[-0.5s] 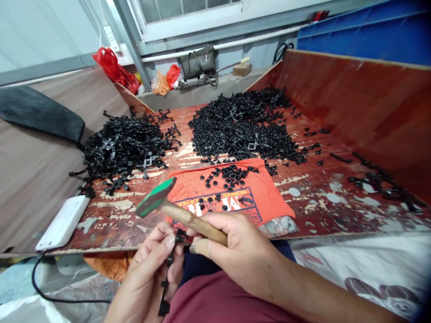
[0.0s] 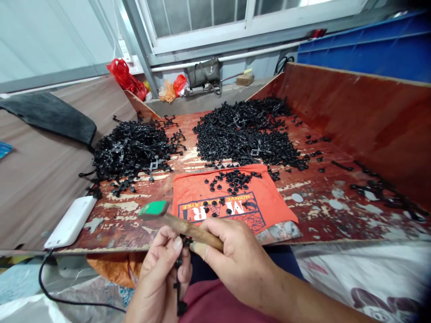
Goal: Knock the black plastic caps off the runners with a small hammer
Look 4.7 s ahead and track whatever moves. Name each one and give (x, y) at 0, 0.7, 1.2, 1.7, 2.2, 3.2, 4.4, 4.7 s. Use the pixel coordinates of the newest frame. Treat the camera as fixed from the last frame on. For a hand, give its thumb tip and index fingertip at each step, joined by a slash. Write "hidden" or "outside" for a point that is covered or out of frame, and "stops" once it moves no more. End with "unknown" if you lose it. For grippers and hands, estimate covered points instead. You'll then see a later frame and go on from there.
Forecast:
small hammer with green head and wooden handle: (189, 229) (244, 228) (248, 233) (245, 241) (246, 243) (233, 243) (240, 234) (228, 244)
black plastic runner: (180, 272) (164, 255) (172, 253) (187, 246) (189, 246) (189, 238) (190, 235) (189, 233)
left hand: (182, 238)/(179, 235) (169, 238)/(167, 226) (178, 230)/(171, 228) (198, 224)/(191, 228) (201, 225)/(193, 229) (195, 229)/(195, 232) (192, 222)/(190, 224) (193, 224)/(190, 225)
right hand: (200, 243)/(208, 253) (231, 255)/(233, 263) (250, 246)/(244, 254) (255, 249)/(234, 227) (256, 251)/(234, 231) (242, 250)/(222, 229) (253, 243)/(230, 216) (241, 251)/(217, 227)

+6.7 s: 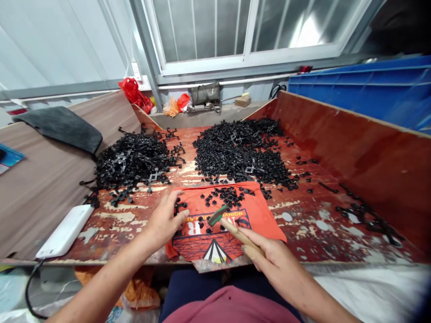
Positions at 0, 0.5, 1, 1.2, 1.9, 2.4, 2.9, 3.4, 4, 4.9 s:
small hammer with green head and wooden handle: (238, 234) (202, 227) (203, 246) (220, 236) (242, 240) (241, 239) (240, 239) (241, 241) (231, 239) (229, 238)
black plastic runner: (178, 212) (158, 217) (163, 221) (148, 224) (183, 236) (178, 236) (183, 232) (182, 237) (177, 240) (178, 242)
left hand: (187, 211)/(186, 196) (147, 218)/(159, 221) (156, 222)/(161, 224) (152, 214)/(155, 214) (193, 223)/(182, 237) (194, 228)/(186, 241) (200, 225)/(190, 238) (201, 225)/(190, 236) (195, 228)/(192, 240) (194, 227)/(191, 238)
right hand: (244, 241)/(227, 224) (206, 224)/(203, 230) (209, 239)/(205, 244) (230, 238)/(216, 236) (243, 247)/(236, 246) (243, 245)/(233, 240) (242, 244)/(234, 244) (240, 245)/(230, 240) (233, 242)/(217, 222) (234, 242)/(216, 222)

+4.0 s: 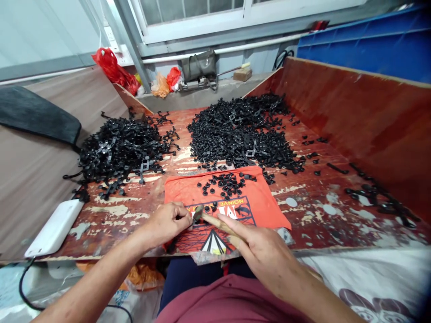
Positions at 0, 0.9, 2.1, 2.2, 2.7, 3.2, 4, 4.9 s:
small hammer with green head and wooden handle: (230, 231) (229, 231) (231, 233) (231, 234) (229, 232) (186, 219) (224, 265) (219, 226)
black plastic runner: (172, 233) (174, 235) (184, 244) (187, 242) (165, 229) (129, 252) (165, 222) (173, 220)
left hand: (192, 219)/(188, 232) (190, 219)/(188, 230) (179, 252)/(164, 223) (184, 256)/(164, 224) (178, 227)/(167, 227) (135, 232)/(139, 234) (177, 217)/(175, 226) (181, 219)/(181, 225)
right hand: (233, 234)/(215, 214) (234, 234)/(214, 213) (237, 237)/(211, 217) (236, 235)/(212, 214) (233, 234)/(215, 216) (191, 217)/(191, 220) (232, 265)/(224, 271) (231, 233)/(212, 211)

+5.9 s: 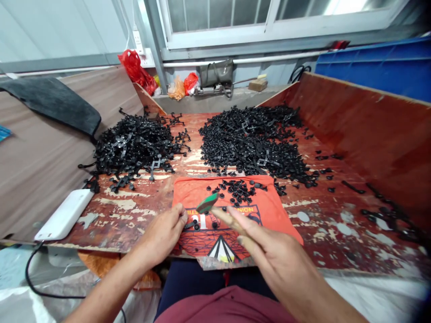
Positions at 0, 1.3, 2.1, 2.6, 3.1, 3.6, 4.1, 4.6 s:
small hammer with green head and wooden handle: (237, 225) (234, 245) (260, 231) (258, 230) (257, 232) (241, 227) (245, 217) (268, 215)
black plastic runner: (185, 223) (189, 228) (193, 216) (196, 213) (197, 213) (199, 212) (201, 214) (182, 150)
left hand: (187, 215)/(183, 223) (190, 223)/(189, 236) (196, 210)/(192, 221) (200, 208)/(197, 218) (201, 210)/(197, 220) (201, 208)/(198, 220) (199, 207)/(200, 216) (181, 156)/(182, 156)
right hand: (244, 236)/(226, 210) (239, 250)/(220, 224) (263, 238)/(248, 214) (263, 237)/(248, 213) (261, 237)/(247, 214) (246, 230)/(230, 206) (244, 228)/(228, 205) (272, 225)/(258, 204)

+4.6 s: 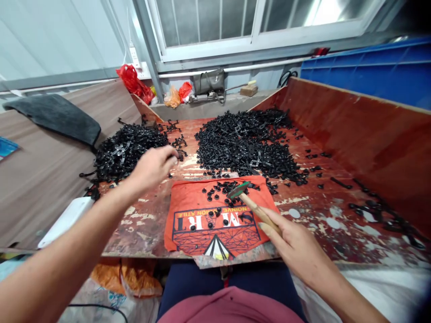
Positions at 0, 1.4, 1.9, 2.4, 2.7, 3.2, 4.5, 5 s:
small hammer with green head and wooden handle: (259, 213) (256, 219) (251, 219) (250, 217) (250, 217) (251, 215) (248, 199) (225, 180)
right hand: (263, 221)/(250, 203) (260, 226)/(251, 224) (259, 230)/(249, 224) (258, 227)/(243, 217) (258, 227)/(243, 214) (258, 225)/(244, 216) (251, 205)/(244, 209) (225, 186)/(225, 187)

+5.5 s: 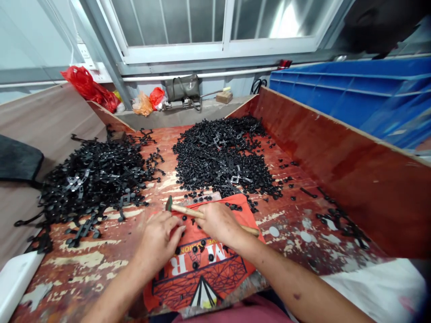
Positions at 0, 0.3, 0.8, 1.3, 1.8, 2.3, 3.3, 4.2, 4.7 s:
small hammer with green head and wooden handle: (200, 215) (216, 209) (197, 215) (204, 215) (240, 229) (244, 227) (232, 214) (232, 231) (215, 230)
black plastic runner: hidden hidden hidden hidden hidden hidden (208, 236) (199, 268) (194, 292)
left hand: (180, 226)/(180, 231) (200, 248)/(199, 251) (188, 237)/(190, 244) (187, 221)/(185, 227) (187, 208)/(186, 215) (237, 169)/(238, 159) (209, 235)/(209, 232) (190, 243)/(201, 235) (205, 271)/(203, 279)
right hand: (200, 217)/(202, 221) (213, 214)/(214, 220) (196, 219)/(197, 220) (203, 215)/(202, 219) (245, 235)/(242, 241) (249, 240)/(247, 242) (227, 220)/(219, 224) (218, 241)/(219, 242) (211, 247)/(205, 241)

